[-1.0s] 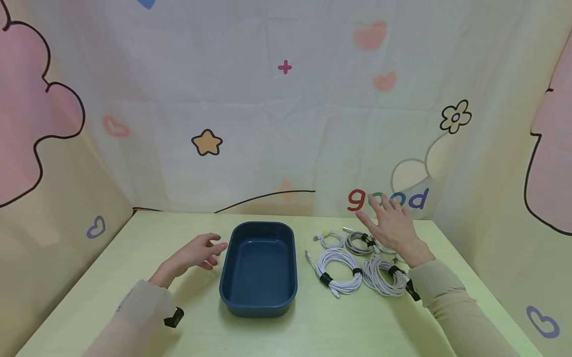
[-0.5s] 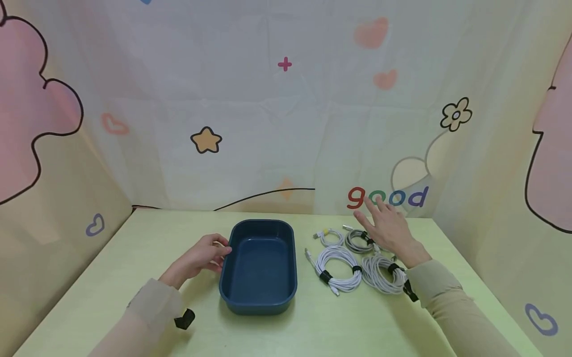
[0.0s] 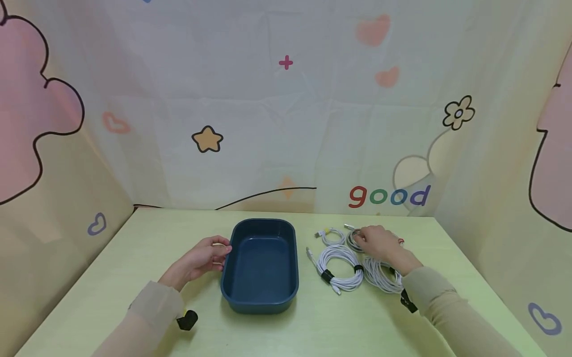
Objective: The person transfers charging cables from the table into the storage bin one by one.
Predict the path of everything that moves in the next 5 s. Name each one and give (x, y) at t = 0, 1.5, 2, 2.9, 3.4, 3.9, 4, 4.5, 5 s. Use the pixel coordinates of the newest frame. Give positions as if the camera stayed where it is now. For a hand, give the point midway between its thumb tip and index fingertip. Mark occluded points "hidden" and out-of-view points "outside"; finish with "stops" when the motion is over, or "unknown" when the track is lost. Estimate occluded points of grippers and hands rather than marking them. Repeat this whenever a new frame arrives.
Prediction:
white cable coil with two black straps: (340, 268) (342, 260) (340, 248) (300, 232) (282, 236) (268, 242) (266, 244) (259, 250) (260, 257)
right hand: (356, 237) (346, 241) (346, 231) (312, 221) (294, 222) (282, 228) (281, 230) (274, 237) (297, 217)

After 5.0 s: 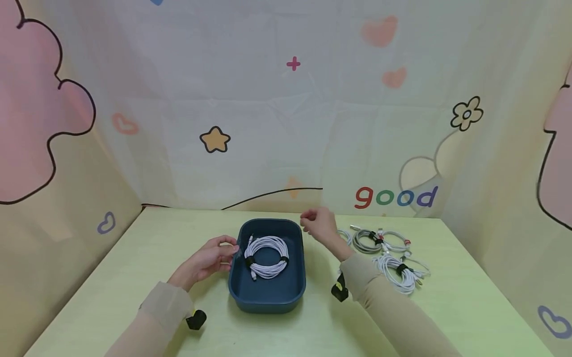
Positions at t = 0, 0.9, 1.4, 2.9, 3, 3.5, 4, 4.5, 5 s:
small white cable with yellow tie: (344, 237) (336, 242) (335, 242) (304, 226) (299, 227) (280, 233) (270, 246) (268, 253) (268, 253)
right hand: (304, 218) (343, 232) (343, 230) (313, 215) (308, 216) (289, 222) (280, 232) (286, 223) (339, 214)

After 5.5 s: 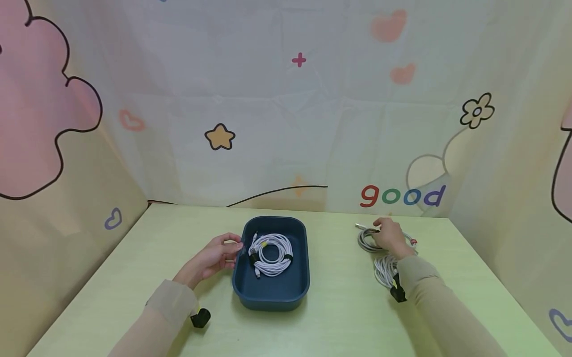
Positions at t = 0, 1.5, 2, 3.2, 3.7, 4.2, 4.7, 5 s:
gray cable coil with black strap: (372, 240) (364, 239) (355, 234) (326, 237) (308, 244) (293, 255) (282, 270) (280, 278)
right hand: (372, 227) (367, 225) (358, 221) (329, 222) (312, 226) (297, 235) (285, 248) (283, 254)

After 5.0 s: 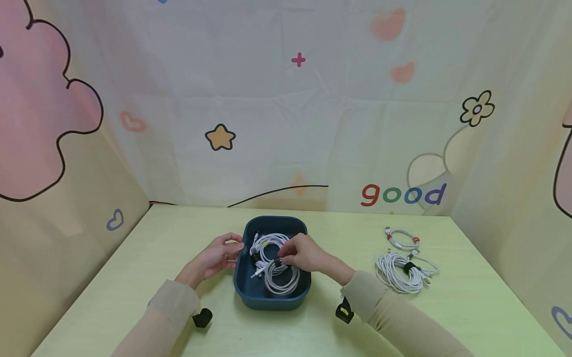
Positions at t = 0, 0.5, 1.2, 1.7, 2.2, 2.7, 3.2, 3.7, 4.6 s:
thick white cable coil with one black strap: (399, 273) (399, 273) (399, 273) (400, 273) (400, 271) (397, 264) (386, 258) (375, 254) (348, 243)
right hand: (284, 253) (285, 247) (385, 245) (403, 257) (399, 255) (395, 247) (387, 245) (376, 240) (351, 230)

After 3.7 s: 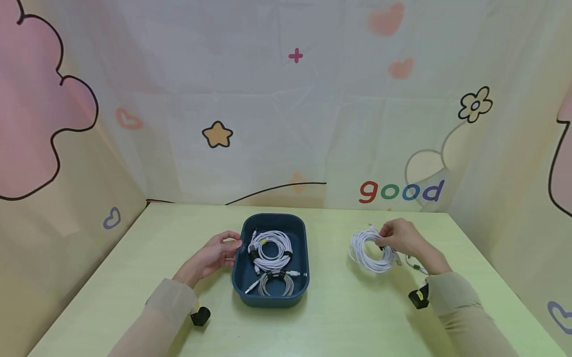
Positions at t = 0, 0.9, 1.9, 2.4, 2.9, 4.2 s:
thick white cable coil with one black strap: (373, 251) (346, 241) (309, 239) (292, 247) (278, 254) (264, 275)
right hand: (374, 237) (349, 227) (315, 226) (299, 231) (286, 237) (304, 229)

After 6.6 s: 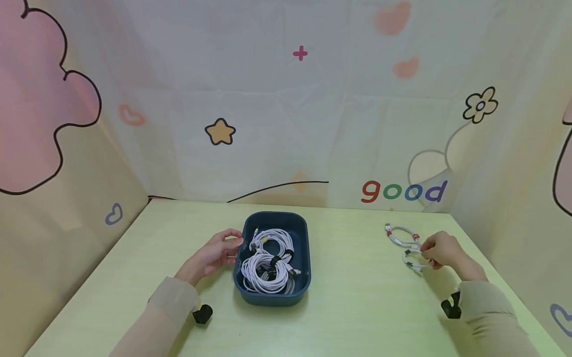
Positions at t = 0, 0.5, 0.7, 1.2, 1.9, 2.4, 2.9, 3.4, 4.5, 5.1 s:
small white cable with dark green ties: (417, 260) (408, 251) (401, 247) (384, 237) (360, 228) (339, 226) (315, 226) (296, 228) (285, 250) (285, 250)
right hand: (417, 250) (407, 243) (400, 239) (384, 230) (360, 221) (341, 219) (319, 219) (300, 220) (390, 218) (415, 238)

